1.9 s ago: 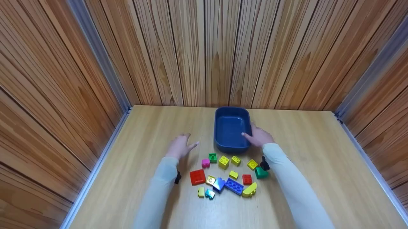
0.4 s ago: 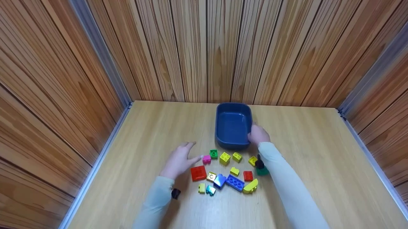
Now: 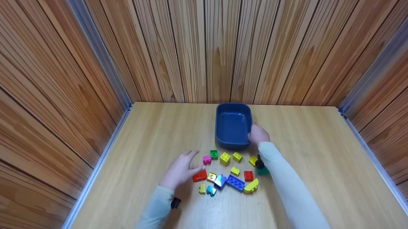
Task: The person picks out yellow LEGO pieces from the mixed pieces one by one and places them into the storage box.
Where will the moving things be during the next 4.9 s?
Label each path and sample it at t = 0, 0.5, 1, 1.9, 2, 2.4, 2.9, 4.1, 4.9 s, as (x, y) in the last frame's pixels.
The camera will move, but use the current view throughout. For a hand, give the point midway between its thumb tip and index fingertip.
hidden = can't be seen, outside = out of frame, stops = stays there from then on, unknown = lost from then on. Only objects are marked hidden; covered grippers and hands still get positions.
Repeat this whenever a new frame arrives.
small yellow LEGO brick: (202, 189) (202, 189) (202, 189) (203, 189) (203, 189) (203, 188) (204, 177) (229, 125) (234, 118)
left hand: (205, 160) (210, 176) (213, 189) (208, 189) (208, 189) (209, 189) (209, 179) (235, 127) (238, 120)

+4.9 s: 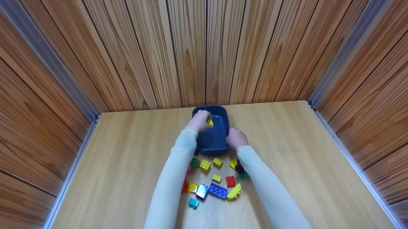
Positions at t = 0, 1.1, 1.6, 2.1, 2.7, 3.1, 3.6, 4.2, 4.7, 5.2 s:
small yellow LEGO brick: (210, 123) (208, 139) stops
left hand: (215, 123) (215, 128) (216, 127) (220, 128) (229, 143) (238, 160) (242, 179) (249, 192) stops

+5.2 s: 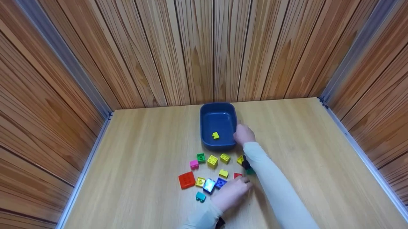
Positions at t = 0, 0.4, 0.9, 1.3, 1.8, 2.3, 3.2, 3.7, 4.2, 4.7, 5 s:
long curved yellow LEGO brick: hidden hidden (232, 164) (216, 134) (213, 118) (213, 111) (215, 114) (217, 117) (214, 125) stops
left hand: (253, 191) (252, 188) (238, 166) (222, 134) (219, 118) (218, 110) (220, 114) (223, 115) stops

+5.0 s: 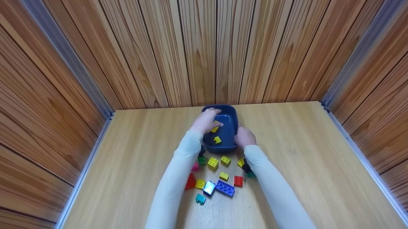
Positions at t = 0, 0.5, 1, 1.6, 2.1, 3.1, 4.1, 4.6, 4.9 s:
flat square yellow LEGO piece: (200, 184) (200, 184) (200, 184) (200, 184) (200, 184) hidden (198, 176) (202, 162) (204, 154)
left hand: (225, 118) (222, 127) (219, 138) (211, 158) (205, 174) (210, 187) (205, 177) (211, 163) (212, 154)

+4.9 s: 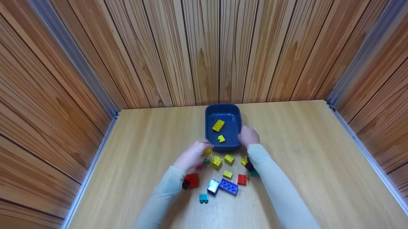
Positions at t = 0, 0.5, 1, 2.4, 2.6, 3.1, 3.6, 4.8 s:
flat square yellow LEGO piece: (207, 152) (217, 133) (223, 122) (230, 131) stops
left hand: (216, 152) (224, 134) (229, 123) (236, 124) (236, 125) (237, 127) (238, 134) (238, 171)

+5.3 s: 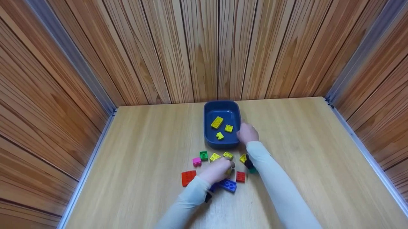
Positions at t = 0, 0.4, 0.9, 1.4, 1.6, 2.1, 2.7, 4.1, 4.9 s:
small yellow LEGO brick: (228, 171) (228, 168) (227, 163) (221, 141) (221, 132) (219, 122) (219, 121) (223, 125) (223, 125)
left hand: (235, 172) (234, 173) (234, 166) (229, 143) (229, 134) (226, 123) (224, 120) (229, 132) (241, 146)

